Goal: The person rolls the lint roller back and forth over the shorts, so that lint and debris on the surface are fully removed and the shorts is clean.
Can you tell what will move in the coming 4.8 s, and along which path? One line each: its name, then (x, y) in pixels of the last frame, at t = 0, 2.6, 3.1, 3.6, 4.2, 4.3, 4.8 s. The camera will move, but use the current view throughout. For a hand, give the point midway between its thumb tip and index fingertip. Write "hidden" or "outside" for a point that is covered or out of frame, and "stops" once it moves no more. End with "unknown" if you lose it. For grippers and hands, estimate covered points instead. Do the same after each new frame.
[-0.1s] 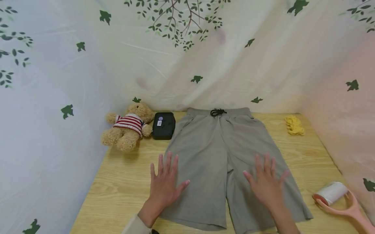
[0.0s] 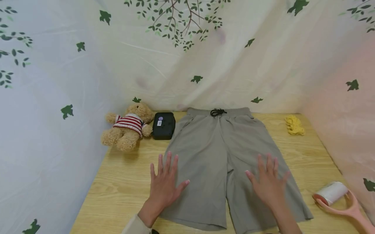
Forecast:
pink lint roller with white roll: (335, 196) (335, 196) hidden hidden (239, 156) (234, 156) (205, 161)

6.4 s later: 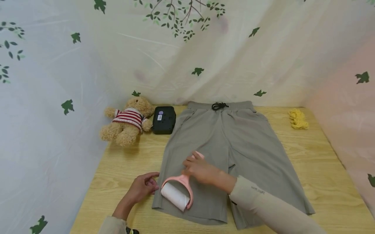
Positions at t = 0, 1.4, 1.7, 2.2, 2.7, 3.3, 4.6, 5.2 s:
pink lint roller with white roll: (177, 193) (187, 154) (190, 147) (198, 132) (209, 120) (204, 120) (188, 193) (194, 169)
right hand: (187, 173) (201, 141) (203, 134) (211, 121) (222, 115) (221, 114) (205, 171) (211, 153)

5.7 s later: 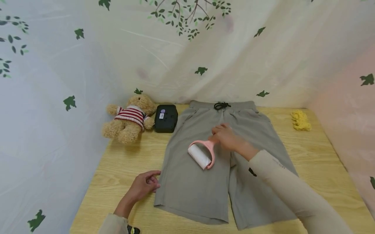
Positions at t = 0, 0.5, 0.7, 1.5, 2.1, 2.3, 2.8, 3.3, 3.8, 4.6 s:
pink lint roller with white roll: (202, 154) (209, 137) (210, 131) (222, 117) (225, 114) (226, 114) (213, 141) (204, 180) (205, 197) (207, 181)
right hand: (215, 140) (221, 124) (223, 120) (237, 113) (240, 112) (240, 113) (229, 131) (221, 159) (217, 172) (218, 160)

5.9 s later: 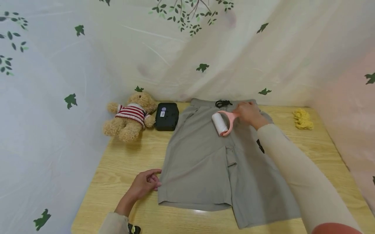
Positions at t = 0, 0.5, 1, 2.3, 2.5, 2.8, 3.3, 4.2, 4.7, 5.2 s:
pink lint roller with white roll: (222, 123) (223, 115) (223, 114) (251, 114) (257, 116) (265, 116) (273, 118) (243, 118) (238, 124) (266, 125)
right hand: (236, 114) (238, 109) (238, 109) (269, 115) (275, 117) (284, 118) (293, 122) (264, 117) (257, 121) (289, 125)

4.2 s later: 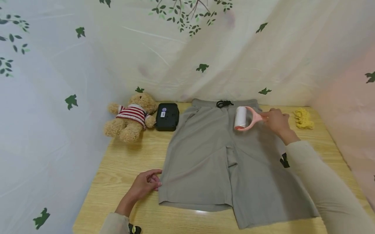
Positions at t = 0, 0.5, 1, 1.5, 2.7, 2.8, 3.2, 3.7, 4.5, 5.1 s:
pink lint roller with white roll: (243, 118) (238, 124) (267, 124) (275, 126) (241, 135) (241, 136) (250, 135) (275, 133) (264, 128) (241, 145)
right hand: (264, 116) (257, 121) (289, 124) (300, 127) (262, 132) (261, 132) (271, 132) (299, 134) (290, 129) (260, 140)

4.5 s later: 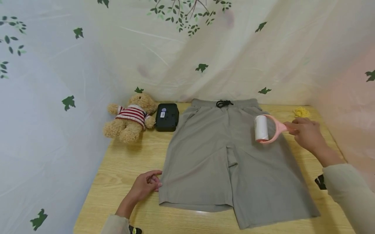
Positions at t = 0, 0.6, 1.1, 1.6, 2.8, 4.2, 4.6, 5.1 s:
pink lint roller with white roll: (264, 128) (241, 145) (242, 145) (265, 141) (291, 143) (246, 153) (257, 152) (288, 152)
right hand: (290, 128) (260, 140) (263, 141) (288, 140) (318, 146) (268, 150) (281, 149) (315, 154)

